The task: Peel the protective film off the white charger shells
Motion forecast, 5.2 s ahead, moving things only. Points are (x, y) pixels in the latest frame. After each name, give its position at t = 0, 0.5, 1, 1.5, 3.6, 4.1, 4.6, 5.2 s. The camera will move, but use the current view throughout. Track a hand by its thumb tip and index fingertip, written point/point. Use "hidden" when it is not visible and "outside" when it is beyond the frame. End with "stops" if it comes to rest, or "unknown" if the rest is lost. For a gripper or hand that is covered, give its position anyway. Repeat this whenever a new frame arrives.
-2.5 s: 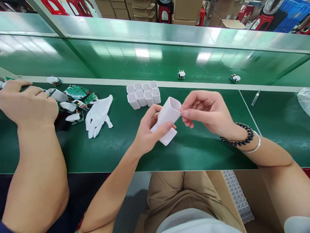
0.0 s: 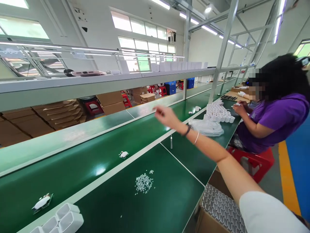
white charger shell: hidden outside (111, 231) (100, 212) (117, 217) stops
white charger shell: (71, 222) (71, 222) (71, 222) (71, 222) (144, 109) hidden hidden hidden
bunch of white charger shells: (57, 222) (57, 222) (57, 222) (57, 222) (57, 222) (57, 222) (57, 222) outside
right hand: (152, 113)/(152, 111) (146, 172)/(144, 165) (147, 169)/(145, 159) (97, 232)/(87, 205) (147, 107)/(149, 102) unknown

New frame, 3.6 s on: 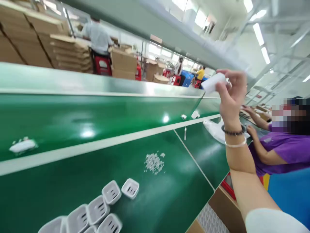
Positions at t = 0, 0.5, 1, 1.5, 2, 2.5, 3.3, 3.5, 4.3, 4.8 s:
white charger shell: (130, 188) (130, 188) (130, 188) (130, 188) (124, 217) (122, 226) (128, 227) (122, 221) (121, 221) outside
bunch of white charger shells: (92, 215) (92, 215) (92, 215) (87, 228) (91, 229) outside outside (92, 232) (92, 232) outside
white charger shell: (110, 225) (110, 225) (110, 225) (110, 225) (108, 232) outside outside (111, 231) (108, 232) outside

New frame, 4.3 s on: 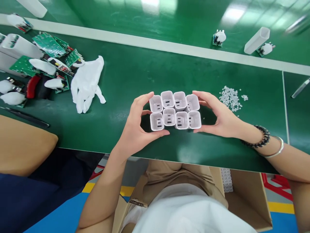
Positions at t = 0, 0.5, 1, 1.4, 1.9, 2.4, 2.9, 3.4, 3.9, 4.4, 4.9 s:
white charger shell: (195, 120) (192, 128) (187, 127) (187, 131) (187, 131) (187, 131) (187, 131) (198, 133) (196, 125) (191, 123) (191, 123)
white charger shell: (182, 120) (177, 125) (173, 129) (175, 135) (175, 135) (175, 135) (175, 135) (174, 133) (178, 136) stops
white charger shell: (157, 121) (151, 122) (149, 121) (152, 121) (152, 121) (152, 121) (152, 121) (152, 121) (152, 121) (152, 121) (139, 96)
left hand: (169, 131)/(157, 94) (170, 131)/(157, 93) (172, 135)/(163, 95) (171, 155)/(153, 96) (192, 146)/(160, 117) (188, 142)/(159, 110) (185, 143)/(160, 107) (177, 147)/(175, 143) (178, 146)/(176, 133) (172, 139)/(157, 105) (140, 104)/(143, 86)
right hand: (194, 135)/(191, 93) (187, 142)/(189, 98) (187, 139)/(190, 104) (188, 141)/(193, 106) (197, 107)/(185, 77) (171, 87)/(163, 87) (190, 112)/(181, 80) (198, 138)/(202, 140) (203, 132)/(201, 123) (201, 134)/(196, 109) (209, 130)/(204, 99)

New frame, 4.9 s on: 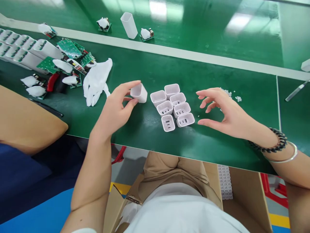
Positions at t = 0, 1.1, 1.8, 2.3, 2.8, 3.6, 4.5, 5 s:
white charger shell: (185, 120) (185, 120) (180, 112) (177, 91) stops
bunch of white charger shells: (172, 106) (172, 106) (171, 101) (165, 76) stops
white charger shell: (168, 123) (170, 127) (167, 119) (163, 92) (160, 96) (181, 118) (188, 119) (189, 122)
white charger shell: (139, 93) (154, 93) (160, 88) (154, 64) stops
left hand: (139, 100)/(143, 84) (170, 136)/(169, 134) (172, 128)/(154, 75) (168, 106)/(146, 45) (158, 105)/(159, 103) (176, 115)/(180, 103) (192, 124)/(186, 114) (193, 127)/(190, 115)
right hand: (199, 124)/(194, 96) (209, 104)/(207, 94) (181, 125)/(173, 73) (178, 107)/(174, 45) (218, 112)/(213, 102) (202, 116)/(200, 120) (205, 121)/(201, 125) (200, 126)/(204, 124)

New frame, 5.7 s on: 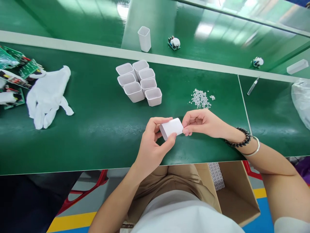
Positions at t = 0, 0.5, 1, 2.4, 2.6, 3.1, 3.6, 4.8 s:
white charger shell: (171, 129) (170, 129) (172, 133) (178, 132) (175, 133) (157, 130) (158, 129) (149, 128)
left hand: (176, 134)/(171, 123) (175, 135)/(174, 122) (182, 138)/(181, 124) (184, 141)/(179, 124) (182, 141)/(177, 124) (161, 135)/(159, 122) (158, 133)/(158, 122) (152, 132)/(150, 122)
right hand: (182, 133)/(185, 130) (180, 132)/(183, 134) (179, 140)/(184, 139) (184, 139)/(185, 137) (181, 139)/(185, 141) (168, 133)/(169, 137) (166, 131)/(165, 136) (159, 131)/(160, 136)

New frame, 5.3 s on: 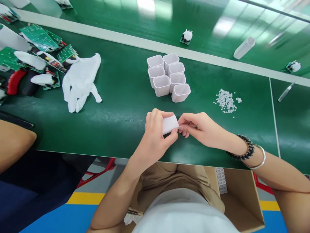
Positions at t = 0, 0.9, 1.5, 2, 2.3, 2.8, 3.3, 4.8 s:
white charger shell: (170, 124) (181, 176) (181, 168) (182, 168) (181, 168) (180, 168) (175, 180) hidden
left hand: (173, 127)/(172, 119) (183, 162)/(181, 168) (180, 149)/(179, 156) (180, 153)/(180, 157) (180, 156)/(180, 159) (180, 157)/(179, 158) (174, 164)/(173, 172) (181, 99)/(177, 90)
right hand: (181, 127)/(182, 131) (178, 182)/(185, 180) (179, 173)/(184, 168) (180, 174)/(185, 170) (180, 174)/(182, 175) (179, 174)/(181, 180) (177, 186)/(180, 184) (241, 92)/(237, 90)

